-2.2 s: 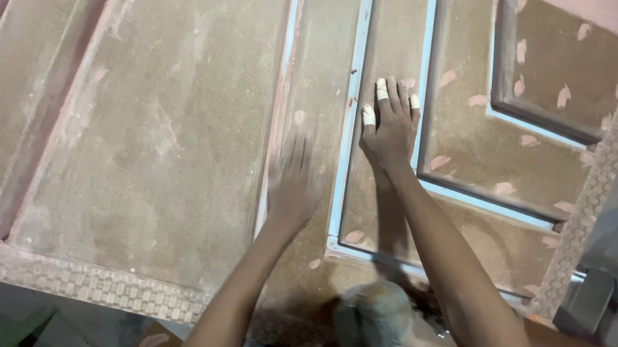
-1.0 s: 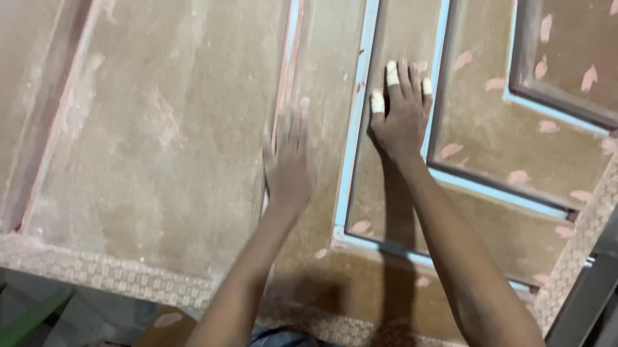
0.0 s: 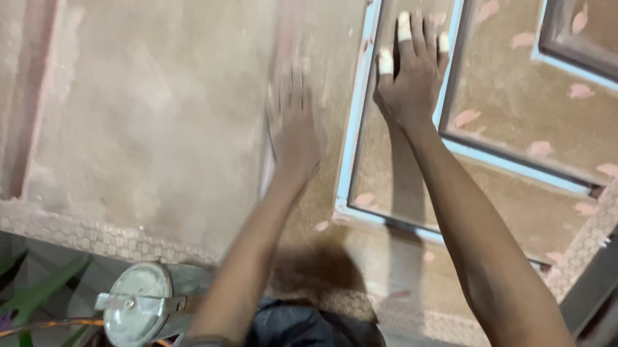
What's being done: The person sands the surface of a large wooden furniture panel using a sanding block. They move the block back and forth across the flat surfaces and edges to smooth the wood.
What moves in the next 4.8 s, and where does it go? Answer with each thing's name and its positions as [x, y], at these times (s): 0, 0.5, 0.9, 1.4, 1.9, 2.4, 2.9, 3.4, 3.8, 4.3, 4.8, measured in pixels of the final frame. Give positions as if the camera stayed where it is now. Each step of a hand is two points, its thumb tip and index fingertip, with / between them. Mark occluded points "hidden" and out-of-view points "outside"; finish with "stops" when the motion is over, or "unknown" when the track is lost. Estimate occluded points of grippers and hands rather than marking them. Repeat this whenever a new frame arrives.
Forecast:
left hand: [323, 101]/[304, 62] [339, 119]/[312, 83] [340, 82]/[305, 48] [352, 148]/[321, 114] [352, 122]/[323, 84] [333, 86]/[308, 47] [320, 109]/[296, 68] [329, 83]/[304, 39] [328, 98]/[300, 58] stops
right hand: [386, 46]/[407, 9] [383, 52]/[406, 14] [380, 55]/[402, 18] [378, 50]/[400, 14] [382, 48]/[404, 12] [381, 52]/[402, 14] [381, 49]/[404, 13] [380, 51]/[403, 15] [380, 55]/[401, 20] stops

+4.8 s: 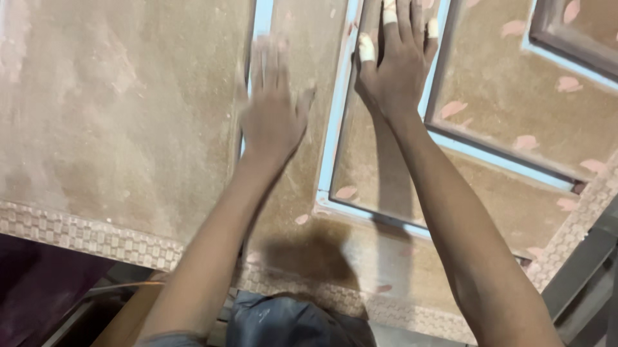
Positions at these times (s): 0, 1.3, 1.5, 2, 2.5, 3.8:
left hand: [313, 83]/[277, 39] [310, 84]/[279, 39] [315, 89]/[291, 44] [317, 72]/[292, 29] [312, 85]/[293, 37] [313, 188]/[296, 140]

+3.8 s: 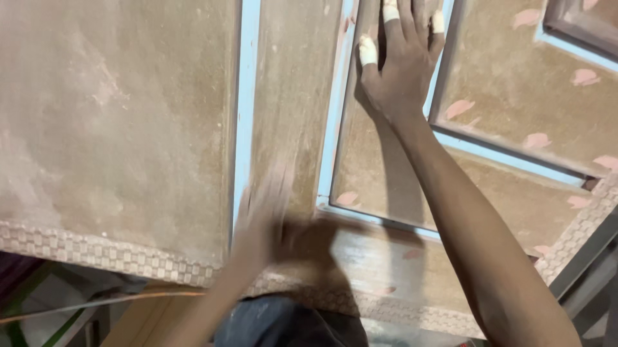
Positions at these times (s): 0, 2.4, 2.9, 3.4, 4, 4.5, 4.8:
grey sandpaper piece: hidden [293, 188] [245, 198] hidden hidden hidden hidden
left hand: [311, 205]/[294, 156] [318, 211]/[297, 172] [281, 227]/[253, 187] unknown

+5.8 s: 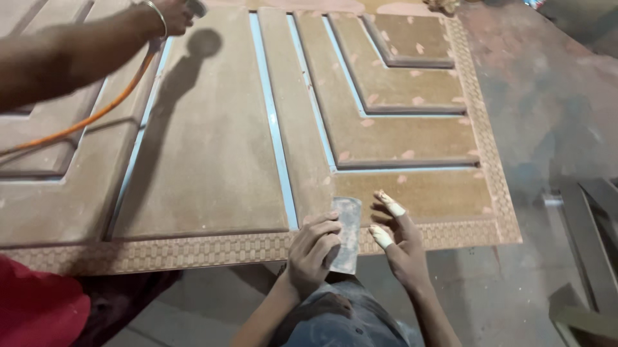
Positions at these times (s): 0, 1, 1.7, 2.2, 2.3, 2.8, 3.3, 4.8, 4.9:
grey sandpaper piece: [346, 234] [349, 275] [339, 246] [342, 253] [321, 225] [394, 255] [436, 193] [340, 209] [336, 206]
left hand: [340, 240]/[336, 239] [291, 252]/[293, 246] [299, 250]/[291, 227] [321, 253]/[322, 238] [324, 245]/[324, 243] [297, 237]/[306, 233] [296, 238]/[296, 230] [332, 222]/[336, 203] [333, 222]/[337, 202]
right hand: [373, 230]/[378, 197] [355, 271]/[352, 273] [342, 258]/[345, 266] [360, 256]/[377, 235] [345, 257]/[339, 243] [390, 262]/[386, 256] [419, 228]/[414, 229] [358, 271]/[356, 261] [375, 266]/[373, 256]

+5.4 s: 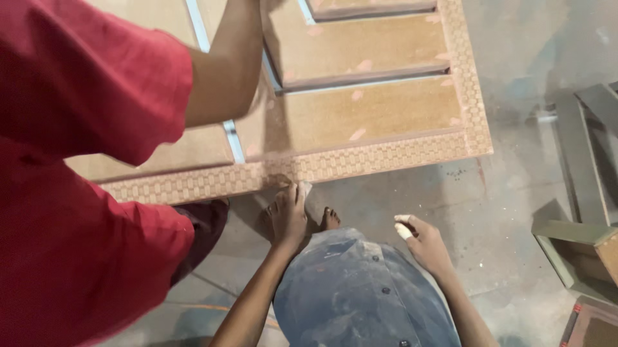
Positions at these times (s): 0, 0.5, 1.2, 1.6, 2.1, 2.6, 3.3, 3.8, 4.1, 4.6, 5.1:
grey sandpaper piece: [303, 190] [346, 185] [351, 176] [356, 163] [348, 156] [338, 150] [325, 148] [328, 142] [317, 157] [313, 150] [307, 119]
left hand: [299, 206]/[302, 184] [345, 189]/[347, 196] [352, 181]/[363, 193] [316, 183]/[319, 183] [301, 173]/[300, 174] [296, 181]/[293, 178] [294, 179]/[290, 176] [296, 188]/[289, 183] [306, 195]/[293, 178] [310, 198]/[294, 177] [315, 199]/[294, 174]
right hand: [399, 224]/[397, 215] [376, 198]/[370, 189] [356, 176]/[346, 171] [361, 168]/[356, 152] [356, 167]/[349, 152] [348, 162]/[340, 145] [333, 157]/[326, 141] [337, 151]/[324, 129] [325, 168]/[313, 154] [325, 163]/[312, 148] [317, 143]/[307, 120]

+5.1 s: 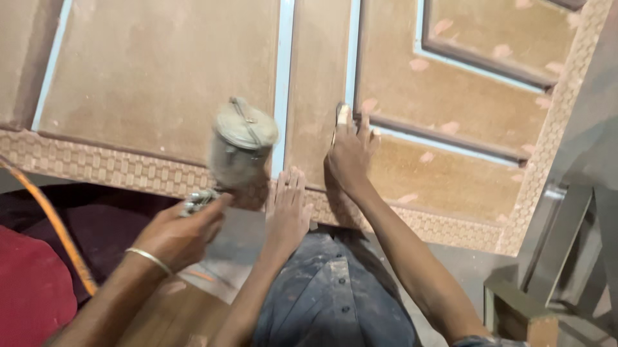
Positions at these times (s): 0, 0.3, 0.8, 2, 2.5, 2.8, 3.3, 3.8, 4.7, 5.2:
grey sandpaper piece: [342, 113] [344, 117] [341, 128] [326, 157] [332, 138] [338, 125] [339, 150] [353, 105] [302, 103] [308, 156]
left hand: [311, 210]/[300, 177] [313, 211]/[303, 177] [312, 213]/[306, 179] [302, 209]/[293, 181] [302, 210]/[294, 182] [299, 209]/[292, 181] [290, 162]/[278, 135] [273, 128]/[260, 95] [268, 122]/[262, 93] [267, 120]/[259, 90]
right hand: [340, 146]/[342, 114] [334, 137]/[344, 111] [338, 156]/[344, 128] [320, 174]/[332, 146] [322, 169]/[334, 142] [328, 157]/[338, 129] [328, 164]/[342, 137] [336, 132]/[350, 114] [287, 133]/[296, 111] [289, 178]/[307, 153]

